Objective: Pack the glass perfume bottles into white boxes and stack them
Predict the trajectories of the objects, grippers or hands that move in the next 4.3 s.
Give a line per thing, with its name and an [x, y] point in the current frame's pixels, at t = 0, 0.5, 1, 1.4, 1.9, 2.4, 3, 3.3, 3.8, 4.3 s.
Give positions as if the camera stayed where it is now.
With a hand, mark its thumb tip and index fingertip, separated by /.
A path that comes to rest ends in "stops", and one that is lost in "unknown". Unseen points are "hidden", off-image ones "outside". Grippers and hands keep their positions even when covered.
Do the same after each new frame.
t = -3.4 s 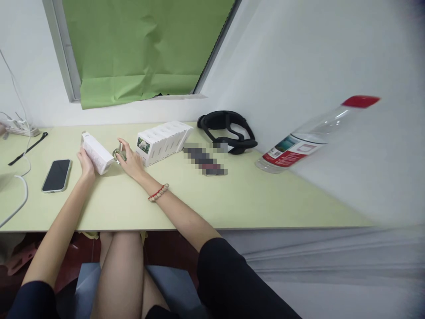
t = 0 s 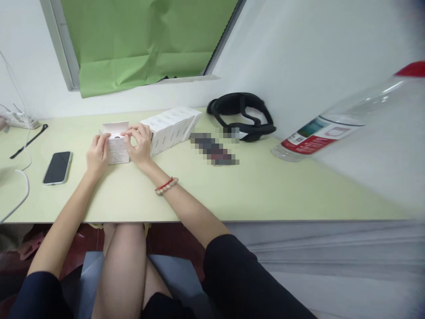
left hand: [107, 141]/[110, 136] [108, 142]/[111, 136] [111, 145]/[114, 140] [114, 146]/[113, 140] stops
right hand: [125, 134]/[121, 136] [125, 135]/[122, 135] [125, 125]/[127, 120] [123, 131]/[123, 134] [123, 136]/[116, 136] [124, 140]/[116, 138] [124, 140]/[117, 139] [126, 139]/[120, 137] stops

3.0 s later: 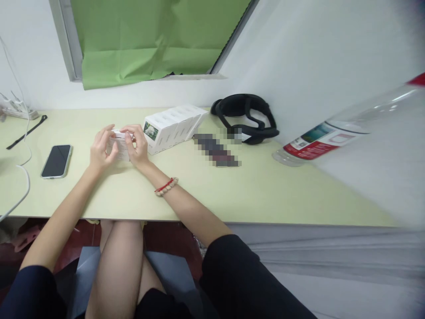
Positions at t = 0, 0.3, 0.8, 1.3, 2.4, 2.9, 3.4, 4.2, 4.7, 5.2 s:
left hand: [117, 143]/[117, 137] [117, 143]/[118, 135] [121, 143]/[117, 135] [118, 141]/[117, 135] [113, 142]/[117, 135] [114, 141]/[116, 136] [116, 148]/[117, 137] [120, 143]/[114, 130] [106, 132]/[109, 131] [106, 135]/[106, 133]
right hand: [127, 135]/[120, 133] [129, 134]/[123, 131] [131, 134]/[123, 132] [132, 134]/[123, 133] [131, 134]/[121, 132] [128, 135]/[120, 134] [127, 135]/[120, 134] [122, 135]/[119, 133] [122, 132]/[115, 130] [117, 133]/[112, 133]

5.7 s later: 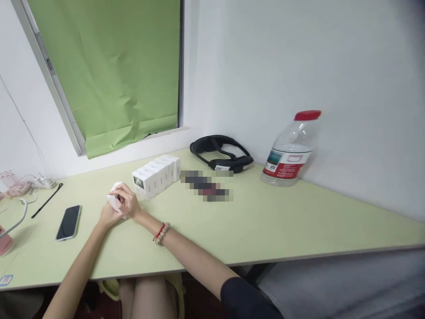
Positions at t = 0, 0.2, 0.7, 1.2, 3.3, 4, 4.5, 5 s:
white perfume box: [116, 199] [118, 195] [126, 195] [133, 191] [107, 204] [113, 211] [118, 214] [121, 210]
row of white perfume boxes: [157, 175] [157, 175] [155, 178] [159, 176] [122, 186] [122, 189] [122, 187] [123, 185]
left hand: [124, 208]/[122, 202] [122, 205]/[117, 195] [122, 203]/[114, 190] [145, 197]/[127, 186] [101, 195]/[90, 180] [100, 190]/[111, 191] [101, 195]/[113, 193] [130, 208]/[113, 187]
right hand: [115, 200]/[108, 195] [116, 195]/[111, 195] [163, 164]/[159, 161] [176, 164]/[173, 164] [142, 187]/[145, 178] [122, 182]/[124, 173] [122, 183]/[125, 172] [126, 177]/[133, 167]

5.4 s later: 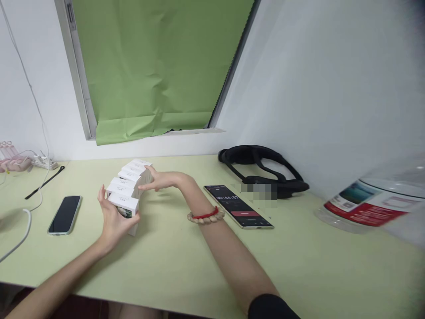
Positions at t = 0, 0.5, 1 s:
white perfume box: [124, 211] [121, 208] [115, 206]
left hand: [136, 210]/[103, 185] [133, 213]/[107, 193] [134, 207]/[104, 188]
right hand: [135, 191]/[142, 165] [138, 207]/[127, 176] [132, 219]/[121, 176]

